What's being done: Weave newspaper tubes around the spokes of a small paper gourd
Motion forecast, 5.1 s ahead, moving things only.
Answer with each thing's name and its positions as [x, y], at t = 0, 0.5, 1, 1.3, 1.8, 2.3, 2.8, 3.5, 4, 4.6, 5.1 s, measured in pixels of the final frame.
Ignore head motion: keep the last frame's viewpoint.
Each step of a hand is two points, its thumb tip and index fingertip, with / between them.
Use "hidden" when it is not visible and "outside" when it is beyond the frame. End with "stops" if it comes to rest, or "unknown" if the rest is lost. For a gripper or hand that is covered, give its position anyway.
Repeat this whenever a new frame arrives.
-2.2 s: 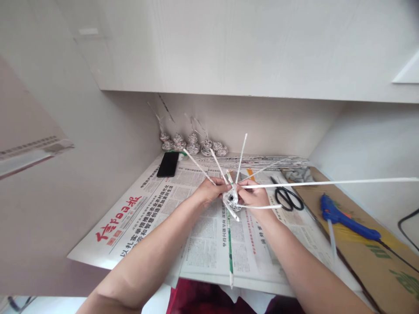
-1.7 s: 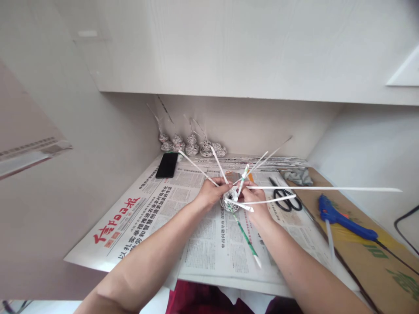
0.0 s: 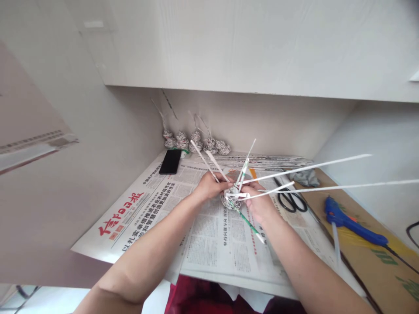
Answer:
left hand: [234, 186]/[234, 183] [236, 185]/[231, 186] [236, 184]/[233, 185] [223, 200]/[235, 183] [236, 189]/[234, 185] [238, 184]/[229, 184] [238, 189]/[231, 189] [239, 186]/[229, 186] stops

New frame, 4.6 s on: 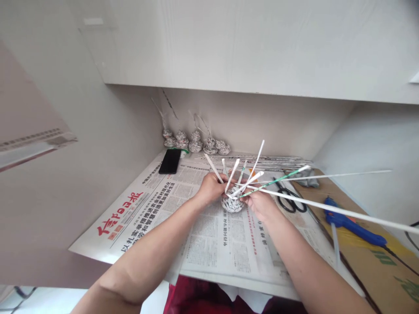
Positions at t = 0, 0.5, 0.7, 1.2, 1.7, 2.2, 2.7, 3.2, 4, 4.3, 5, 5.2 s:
woven newspaper gourd with protruding tubes: [233, 201] [232, 201] [232, 201] [230, 204] [231, 206] [233, 207] [236, 209] [235, 204] [232, 199] [234, 198] [232, 202] [232, 202]
left hand: [236, 186]/[237, 182] [238, 185]/[236, 184] [236, 182]/[233, 183] [238, 188]/[234, 188] [241, 195]/[237, 192] [242, 191]/[239, 190] [242, 193]/[235, 190] [240, 186]/[232, 185] [234, 182]/[229, 185] [236, 182]/[230, 185] [237, 193]/[233, 184] [238, 193]/[233, 184]
right hand: [238, 186]/[241, 184] [238, 186]/[240, 185] [237, 187]/[239, 183] [237, 186]/[241, 184] [236, 184]/[239, 186] [237, 184]/[240, 184] [236, 183]/[237, 186] [241, 180]/[240, 187] [233, 190]/[234, 183] [237, 184]/[237, 185] stops

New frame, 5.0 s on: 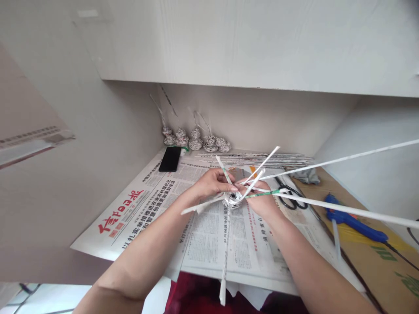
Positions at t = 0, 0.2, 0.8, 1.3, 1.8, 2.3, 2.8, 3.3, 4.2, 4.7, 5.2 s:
left hand: [237, 190]/[234, 182] [239, 190]/[234, 181] [239, 185]/[235, 183] [242, 184]/[238, 183] [245, 188]/[240, 187] [241, 186]/[239, 185] [239, 186]/[238, 185] [238, 182]/[235, 185] [236, 179]/[231, 183] [243, 187]/[235, 185] [240, 184]/[232, 184]
right hand: [235, 186]/[235, 187] [235, 183]/[235, 184] [237, 183]/[240, 183] [243, 177]/[246, 183] [247, 173]/[249, 177] [241, 178]/[246, 179] [240, 180]/[245, 184] [238, 184]/[242, 182] [237, 184]/[244, 185] stops

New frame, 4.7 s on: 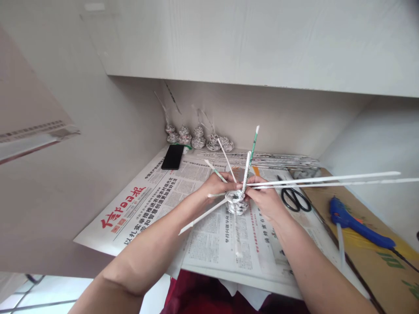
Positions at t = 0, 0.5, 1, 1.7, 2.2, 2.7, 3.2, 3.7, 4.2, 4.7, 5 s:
woven newspaper gourd with protruding tubes: [236, 202] [236, 202] [234, 195] [235, 196] [236, 197] [235, 198] [233, 198] [232, 198] [229, 198] [228, 200] [229, 202]
left hand: [246, 188]/[238, 185] [243, 184]/[235, 184] [239, 177]/[232, 178] [241, 181]/[238, 178] [240, 181]/[238, 178] [235, 181]/[239, 180] [238, 182]/[239, 178] [243, 182]/[239, 179] [239, 177]/[237, 178] [240, 185]/[236, 180] [241, 189]/[238, 186]
right hand: [238, 186]/[246, 186] [240, 186]/[246, 187] [243, 182]/[245, 185] [241, 183]/[241, 184] [243, 180]/[247, 185] [241, 182]/[244, 182] [240, 184]/[242, 184] [240, 185]/[244, 181] [239, 188]/[238, 181] [241, 181]/[243, 185] [242, 180]/[244, 183]

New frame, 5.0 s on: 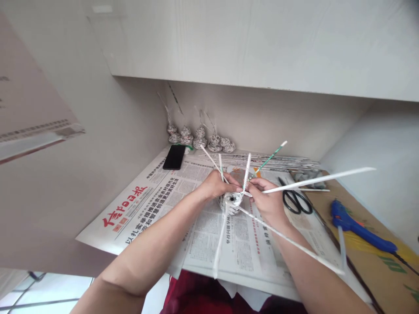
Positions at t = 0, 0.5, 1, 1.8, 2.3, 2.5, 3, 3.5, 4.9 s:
woven newspaper gourd with protruding tubes: [231, 203] [237, 210] [236, 201] [241, 203] [238, 205] stops
left hand: [244, 190]/[240, 187] [248, 196]/[242, 190] [240, 184]/[237, 183] [234, 196]/[242, 180] [245, 183]/[237, 184] [244, 183]/[235, 185] [244, 189]/[237, 186] stops

